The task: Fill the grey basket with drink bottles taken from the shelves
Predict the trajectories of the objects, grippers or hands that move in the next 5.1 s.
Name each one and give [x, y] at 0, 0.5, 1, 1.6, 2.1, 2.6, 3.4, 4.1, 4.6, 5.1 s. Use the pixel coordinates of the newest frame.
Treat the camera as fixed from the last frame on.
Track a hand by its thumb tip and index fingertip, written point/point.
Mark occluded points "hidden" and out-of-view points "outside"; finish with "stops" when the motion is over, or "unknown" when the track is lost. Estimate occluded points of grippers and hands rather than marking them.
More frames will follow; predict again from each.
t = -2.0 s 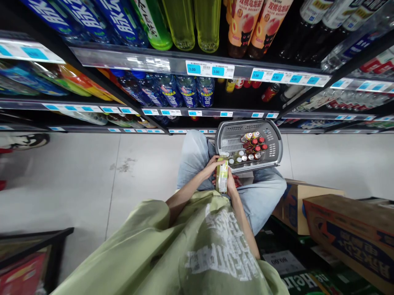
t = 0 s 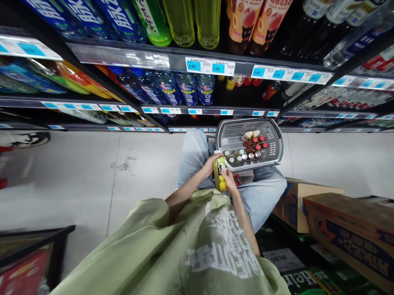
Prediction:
yellow-green drink bottle with white cap: [220, 172] [219, 171] [219, 170] [218, 170] [217, 171] [218, 170] [217, 171] [217, 170] [214, 166] [214, 170]
left hand: [221, 153]/[222, 156] [218, 151]/[221, 154] [219, 153]/[221, 153] [219, 153]/[219, 153] [220, 153]/[219, 153] [216, 148]/[220, 152] [217, 150]/[220, 153] [214, 148]/[219, 153] [218, 154]/[214, 156] [216, 157]/[208, 159]

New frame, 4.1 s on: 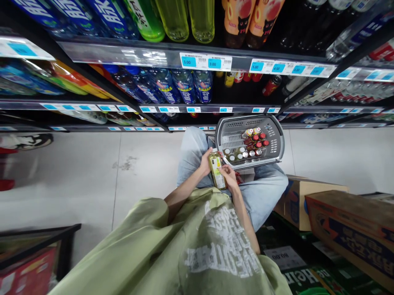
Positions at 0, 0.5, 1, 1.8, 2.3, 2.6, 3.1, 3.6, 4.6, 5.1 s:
yellow-green drink bottle with white cap: [217, 169] [213, 164] [210, 167] [225, 144] [230, 145] [229, 150] [226, 152] [223, 153] stops
left hand: [213, 146]/[218, 151] [217, 152]/[213, 154] [215, 155]/[207, 157] [229, 140]/[225, 137] [233, 144]/[231, 141] [232, 151]/[232, 148] [230, 153]/[229, 149] [224, 152]/[225, 150] [234, 76]/[231, 68] [229, 77]/[232, 65]
right hand: [219, 168]/[223, 168] [211, 175]/[220, 167] [209, 184]/[213, 167] [215, 174]/[216, 169] [213, 173]/[213, 168] [209, 172]/[208, 168] [208, 172]/[206, 167] [216, 174]/[215, 168] [241, 151]/[239, 149] [240, 151]/[239, 148]

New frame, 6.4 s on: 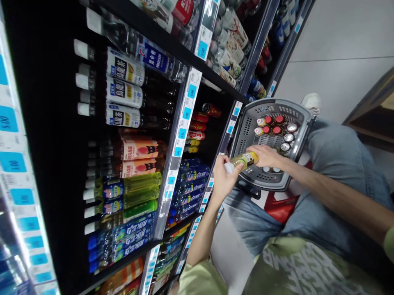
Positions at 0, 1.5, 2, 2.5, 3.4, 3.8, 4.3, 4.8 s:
yellow-green drink bottle with white cap: [242, 161] [265, 139] [268, 140] [268, 139] [268, 138] [269, 139] stops
left hand: [239, 162]/[228, 162] [221, 150]/[219, 147] stops
right hand: [252, 161]/[244, 151] [260, 145]/[264, 140] [267, 129]/[265, 140] [268, 129]/[265, 139] [268, 128]/[266, 140] [268, 129]/[266, 139] [264, 137]/[267, 138] [265, 134]/[268, 136]

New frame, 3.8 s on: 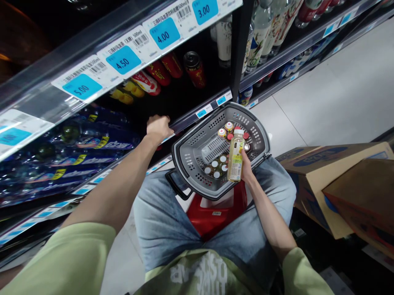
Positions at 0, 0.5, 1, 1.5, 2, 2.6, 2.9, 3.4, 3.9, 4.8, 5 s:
right hand: [242, 148]/[231, 154] [234, 152]/[232, 152] [236, 151]/[234, 152] [237, 150]/[232, 150] [237, 150]/[233, 150] [237, 150]/[232, 152] [237, 150]/[233, 151] [237, 150]/[234, 151] [244, 144]/[233, 149] stops

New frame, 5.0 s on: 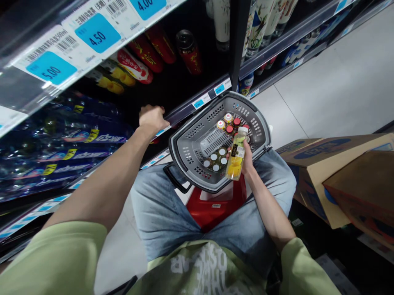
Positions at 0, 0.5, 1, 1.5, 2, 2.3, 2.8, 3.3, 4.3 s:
yellow-green drink bottle with white cap: [237, 154] [236, 155] [235, 155] [231, 159] [232, 158] [221, 155] [208, 161] [205, 146] [217, 148]
left hand: [169, 124]/[162, 114] [168, 124]/[163, 115] [167, 124]/[162, 114] [169, 124]/[162, 115] [168, 124]/[162, 114] [176, 125]/[172, 115] [209, 157]/[205, 156] [204, 145]/[200, 144] [216, 149]/[220, 148]
right hand: [244, 138]/[232, 143] [243, 138]/[233, 147] [240, 140]/[230, 145] [239, 139]/[225, 145] [232, 147]/[225, 147] [212, 158]/[218, 144] [209, 169]/[207, 152] [215, 163]/[216, 158] [219, 168]/[217, 167]

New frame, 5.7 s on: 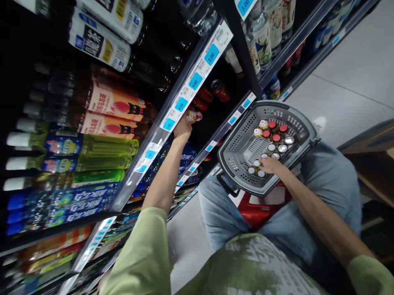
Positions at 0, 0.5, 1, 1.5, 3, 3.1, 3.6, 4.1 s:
red and white labelled drink bottle: [193, 116] [214, 153] [247, 239] [230, 226] [226, 217] [226, 218] [226, 216] [227, 214]
left hand: [192, 121]/[189, 113] [211, 171]/[214, 166] [243, 271]/[241, 273] [214, 209]/[224, 205] [210, 198]/[217, 195] [210, 199]/[217, 195] [212, 201]/[217, 194] [214, 200]/[219, 192]
right hand: [262, 167]/[262, 164] [257, 171]/[255, 152] [248, 220]/[242, 207] [241, 240]/[247, 231] [242, 237]/[251, 235] [241, 238]/[250, 235] [240, 239]/[249, 235] [243, 237]/[250, 234]

